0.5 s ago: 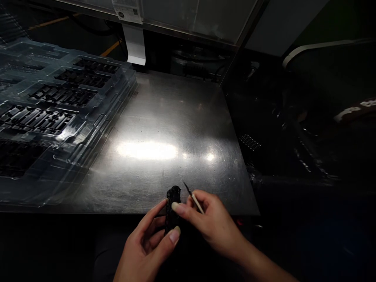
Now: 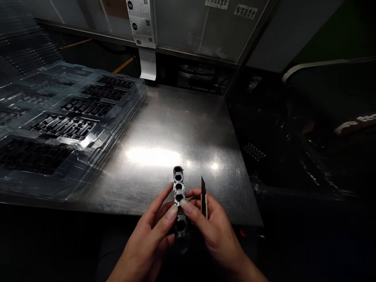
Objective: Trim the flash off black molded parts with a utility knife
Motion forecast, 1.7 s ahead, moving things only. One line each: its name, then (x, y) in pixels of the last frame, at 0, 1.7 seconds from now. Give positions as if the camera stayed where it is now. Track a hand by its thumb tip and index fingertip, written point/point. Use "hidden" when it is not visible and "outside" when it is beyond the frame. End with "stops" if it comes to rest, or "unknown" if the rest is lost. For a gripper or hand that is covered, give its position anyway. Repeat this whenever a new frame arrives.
utility knife: (204, 200) (224, 202)
black molded plastic part: (180, 205) (165, 206)
left hand: (175, 204)/(175, 186) (168, 196)/(177, 195)
right hand: (184, 205)/(183, 199) (199, 203)/(194, 195)

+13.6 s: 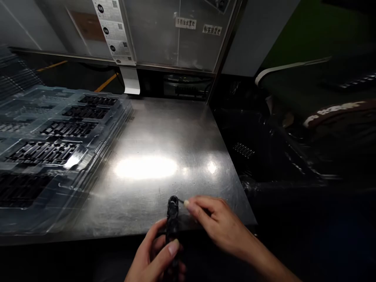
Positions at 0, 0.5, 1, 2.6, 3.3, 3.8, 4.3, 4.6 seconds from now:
utility knife: (188, 204) (184, 216) (182, 211) (192, 202) (191, 205) (197, 203) (207, 205) (203, 221)
black molded plastic part: hidden (169, 227) (168, 222) (146, 204) (177, 227) (168, 226) (170, 225) (155, 223)
right hand: (188, 202)/(186, 215) (186, 217)/(181, 222) (186, 211)/(182, 217) (176, 213)/(175, 198) (172, 219)/(175, 201) (178, 208)/(177, 207) (181, 212)/(175, 203) (171, 225)/(165, 215)

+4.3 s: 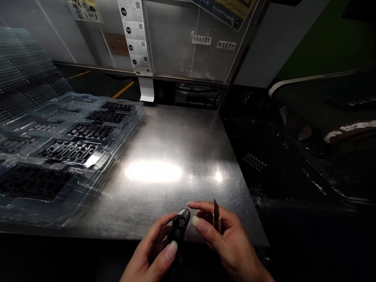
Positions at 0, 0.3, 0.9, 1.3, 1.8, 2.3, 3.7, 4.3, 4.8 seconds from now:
utility knife: (217, 218) (213, 234) (191, 259) (208, 218) (216, 221) (181, 266) (201, 202) (203, 191) (186, 197)
black molded plastic part: (177, 233) (162, 229) (163, 230) (166, 228) (155, 241) (152, 227) (174, 229) (160, 238) (163, 240)
left hand: (176, 238)/(177, 217) (165, 217)/(162, 206) (163, 198)/(166, 195) (163, 195)/(166, 194) (155, 204)/(180, 222) (152, 196)/(153, 191) (182, 231)/(170, 203) (159, 213)/(166, 208) (170, 221)/(166, 213)
right hand: (190, 222)/(184, 211) (180, 234)/(173, 222) outside/(157, 269) (183, 216)/(176, 229) (196, 209)/(193, 222) outside/(152, 250) (181, 199)/(188, 219) (198, 190)/(200, 203) (184, 196)/(200, 207)

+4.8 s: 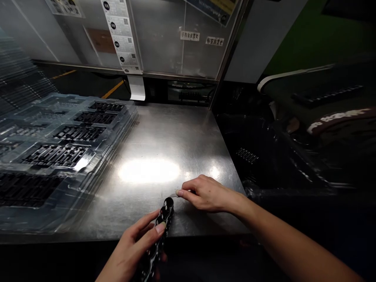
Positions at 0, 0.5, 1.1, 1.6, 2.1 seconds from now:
utility knife: (180, 194) (181, 195) (184, 208) (193, 215) (189, 208)
black molded plastic part: (159, 237) (159, 238) (168, 229) (168, 230) (156, 241)
left hand: (165, 218)/(162, 211) (166, 219)/(163, 211) (173, 226)/(167, 213) (175, 232)/(166, 215) (141, 220)/(155, 221)
right hand: (178, 193)/(194, 202) (181, 194)/(196, 201) (187, 206)/(199, 220) (183, 201)/(185, 218) (171, 206)/(174, 206)

